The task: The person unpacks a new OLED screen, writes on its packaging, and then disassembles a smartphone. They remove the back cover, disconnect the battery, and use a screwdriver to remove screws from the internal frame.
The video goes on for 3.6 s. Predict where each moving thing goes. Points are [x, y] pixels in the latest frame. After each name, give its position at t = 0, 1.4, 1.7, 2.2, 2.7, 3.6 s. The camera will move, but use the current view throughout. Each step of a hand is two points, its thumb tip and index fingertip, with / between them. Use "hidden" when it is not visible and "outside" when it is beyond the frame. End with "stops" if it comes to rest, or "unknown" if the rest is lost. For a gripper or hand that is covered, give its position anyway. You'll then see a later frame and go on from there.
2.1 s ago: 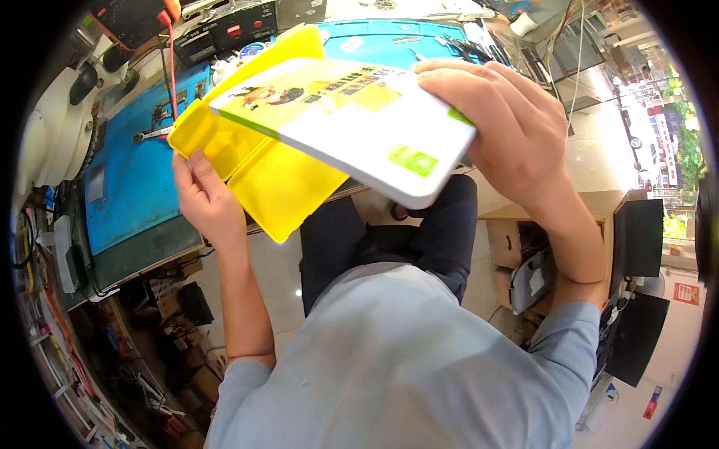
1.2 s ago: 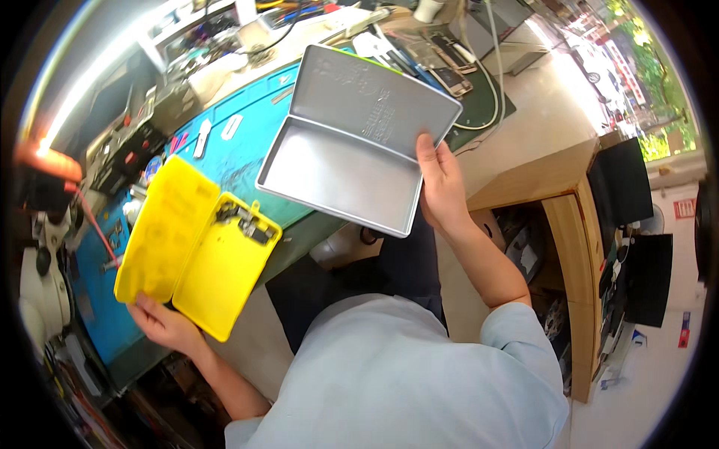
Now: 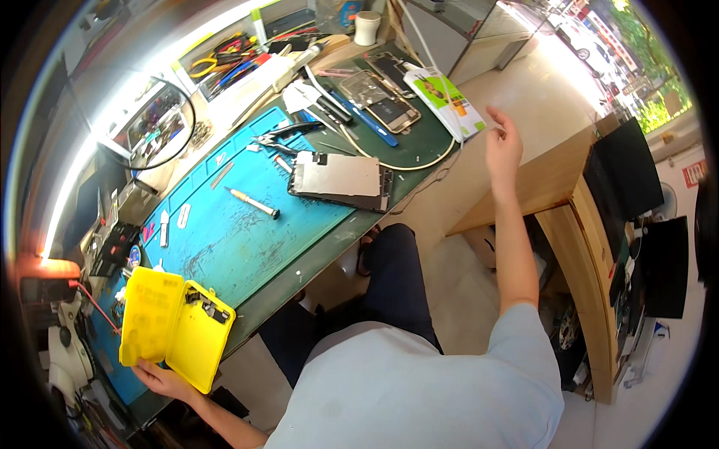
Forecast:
yellow plastic screen case: [176, 326] [192, 318] [184, 319] [181, 323] [185, 321] [186, 318]
silver metal backplate: [337, 175] [333, 189] [209, 346] [206, 341] stops
black phone screen: [346, 194] [346, 194] [346, 194] [346, 194] [346, 194] [342, 179]
left hand: [138, 361]/[131, 351] [153, 356]/[147, 347] [148, 351]/[140, 336] stops
right hand: [489, 132]/[489, 110] [338, 195]/[315, 193] [222, 359]/[200, 360] [236, 373]/[217, 354] [369, 199]/[368, 148] [382, 203]/[358, 142]

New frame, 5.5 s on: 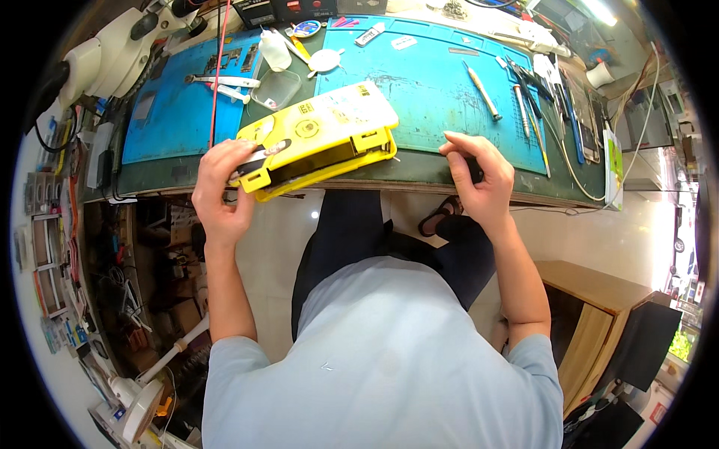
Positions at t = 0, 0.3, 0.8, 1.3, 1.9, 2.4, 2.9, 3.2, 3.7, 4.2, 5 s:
yellow plastic screen case: [317, 137] [320, 138] [313, 139] [342, 140] [401, 144] [410, 146] [415, 148] [443, 126] [439, 135] stops
left hand: [247, 175]/[249, 148] [271, 200]/[281, 174] [256, 192]/[273, 173] [267, 192]/[283, 177] [315, 182]/[329, 175] [330, 184]/[332, 159] [343, 177]/[348, 160] [392, 171]/[390, 140] [373, 145]/[378, 102] [376, 137]/[406, 100] [373, 142]/[421, 112]
right hand: [454, 153]/[449, 135] [449, 152]/[445, 134] [393, 173]/[395, 135] [392, 184]/[399, 151] [434, 201]/[450, 171] [423, 178]/[438, 163] [537, 231]/[562, 228] [587, 397]/[592, 398] [586, 395]/[582, 397] [585, 397]/[584, 400] [583, 400]/[579, 401]

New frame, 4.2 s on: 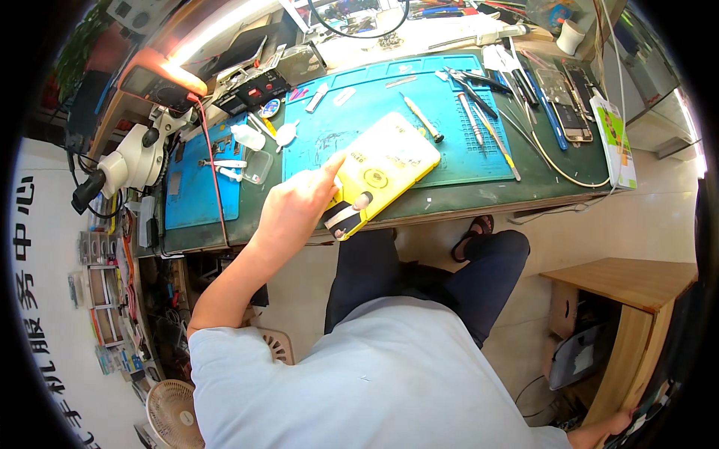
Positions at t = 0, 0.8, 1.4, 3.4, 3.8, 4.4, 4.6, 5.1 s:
left hand: [332, 189]/[342, 154] [327, 196]/[353, 161] [325, 185]/[341, 151] [322, 183]/[336, 149] [325, 183]/[346, 158] [315, 190]/[325, 177] [363, 269]/[378, 271] [449, 264]/[448, 265]

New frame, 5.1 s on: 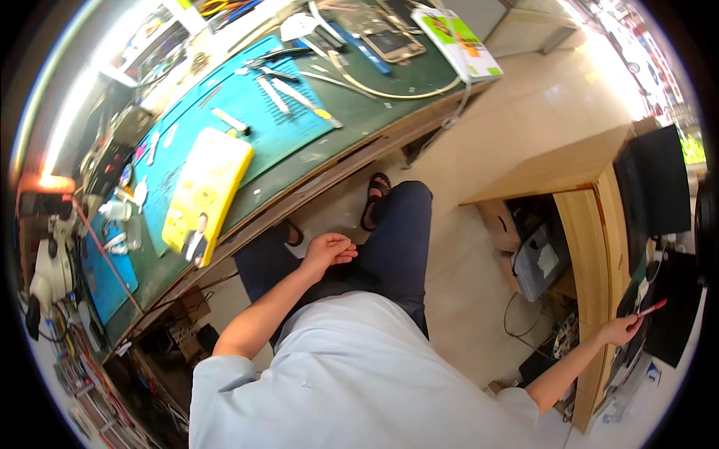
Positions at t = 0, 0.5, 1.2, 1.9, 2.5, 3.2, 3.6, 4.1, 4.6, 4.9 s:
yellow plastic screen case: [208, 194] [208, 194] [208, 194] [208, 194] [208, 194] [208, 194] [213, 190] [192, 199] [188, 200] [187, 195]
red marker pen: [648, 311] [487, 258] [347, 279] [238, 253] [235, 243] [260, 251] [351, 128] [329, 86] stops
red marker cap: [659, 304] [470, 249] [349, 276] [248, 191] [240, 220] [259, 229] [341, 91] [347, 101] stops
white wiping cloth: [298, 27] [298, 27] [298, 27] [298, 27] [298, 27] [298, 27] [298, 27] [307, 28] [227, 49] [181, 204]
left hand: [347, 240]/[349, 240] [385, 164]/[388, 169] [317, 306]/[330, 287] [233, 272]/[244, 255] [233, 260]/[241, 240] [257, 283]/[274, 262] [225, 259]/[187, 210] [235, 252]/[174, 221] [220, 256]/[169, 231] [229, 253]/[171, 230]
right hand: [637, 317]/[641, 316] [507, 271]/[507, 262] [311, 283]/[309, 282] [226, 199]/[206, 198] [218, 227]/[206, 214] [233, 253]/[233, 261] [338, 109]/[337, 124] [325, 25]/[331, 17] [233, 78]/[239, 67] [216, 235]/[192, 202]

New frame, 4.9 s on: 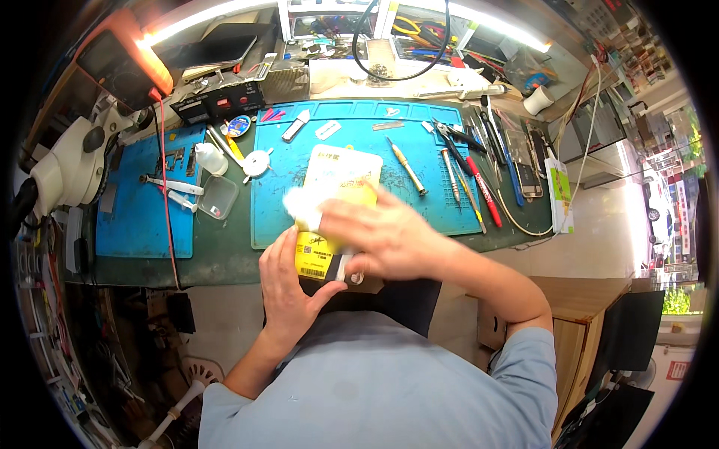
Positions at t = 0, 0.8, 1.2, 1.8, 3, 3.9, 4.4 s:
yellow plastic screen case: [338, 211] [336, 215] [345, 213] [347, 210] [349, 203] stops
red marker pen: [482, 189] [482, 189] [482, 189] [499, 212] [388, 220] [391, 220] [408, 220]
red marker cap: [494, 214] [494, 214] [494, 214] [476, 236] hidden hidden hidden
white wiping cloth: [306, 207] [363, 186] [486, 126] stops
left hand: [345, 284]/[293, 232] [341, 283]/[294, 232] [345, 280]/[318, 230] [335, 293]/[319, 271] [349, 274]/[339, 235] stops
right hand: [345, 264]/[329, 216] [388, 231]/[371, 211] [509, 140]/[509, 129] [494, 211]/[495, 205] [357, 204]/[354, 205] [359, 206]/[360, 213] [372, 205]/[378, 209]

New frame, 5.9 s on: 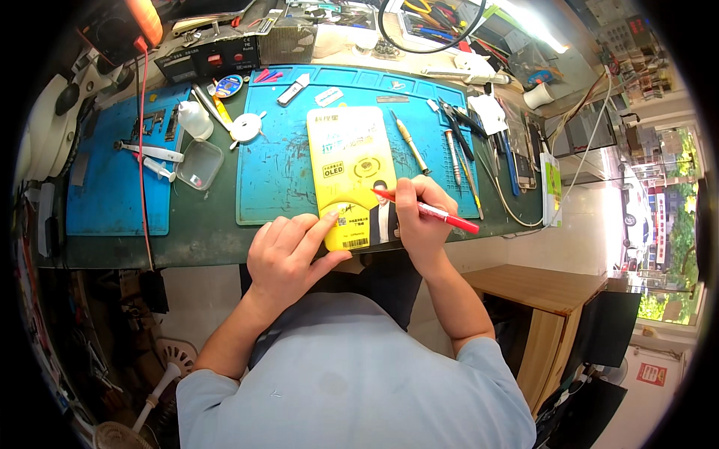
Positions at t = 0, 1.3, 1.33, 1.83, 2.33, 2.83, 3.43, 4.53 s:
red marker pen: [426, 210] [413, 212] [411, 212] [413, 212] [416, 211] [414, 209] [420, 206] [411, 269]
left hand: [344, 252]/[332, 213] [346, 253]/[335, 216] [346, 253]/[334, 215] [344, 252]/[334, 215] [345, 251]/[335, 216] [343, 250]/[334, 215] [343, 250]/[335, 214] [323, 264]/[301, 211]
right hand: [393, 183]/[392, 196] [370, 192]/[378, 198] [369, 191]/[378, 198] [371, 189]/[379, 199] [376, 188]/[382, 199] [376, 184]/[381, 197] [386, 181]/[385, 195] [405, 254]/[397, 262]

